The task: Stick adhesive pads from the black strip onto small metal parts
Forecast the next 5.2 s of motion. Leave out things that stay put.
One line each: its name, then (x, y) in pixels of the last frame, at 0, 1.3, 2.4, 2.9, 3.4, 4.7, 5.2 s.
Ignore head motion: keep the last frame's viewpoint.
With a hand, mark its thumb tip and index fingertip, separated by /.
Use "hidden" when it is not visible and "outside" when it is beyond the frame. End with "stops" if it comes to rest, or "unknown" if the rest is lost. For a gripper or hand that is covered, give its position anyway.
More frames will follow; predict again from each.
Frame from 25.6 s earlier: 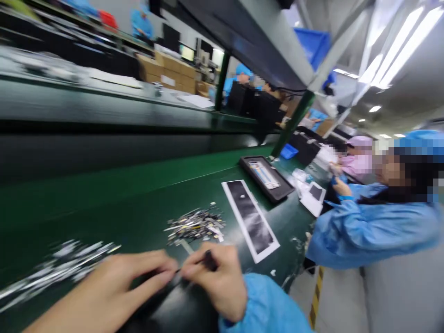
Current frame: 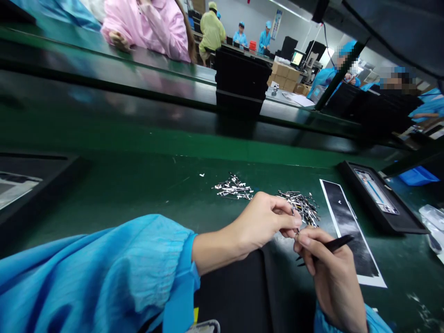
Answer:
black tweezers: (329, 248) (346, 312) (440, 314) (425, 297) (425, 296) (433, 316) (432, 315)
small metal part: (296, 227) (293, 267) hidden hidden hidden (359, 284) (360, 284)
left hand: (303, 224)/(305, 225) (312, 277)/(299, 268) (358, 294)/(360, 291) (376, 298)/(364, 292) (374, 296)/(365, 293) (353, 286)/(367, 292) (354, 285)/(369, 295)
right hand: (299, 233)/(296, 241) (303, 289)/(294, 302) (408, 297)/(403, 295) (399, 280)/(394, 282) (398, 279)/(394, 282) (407, 295)/(401, 297) (408, 296)/(401, 297)

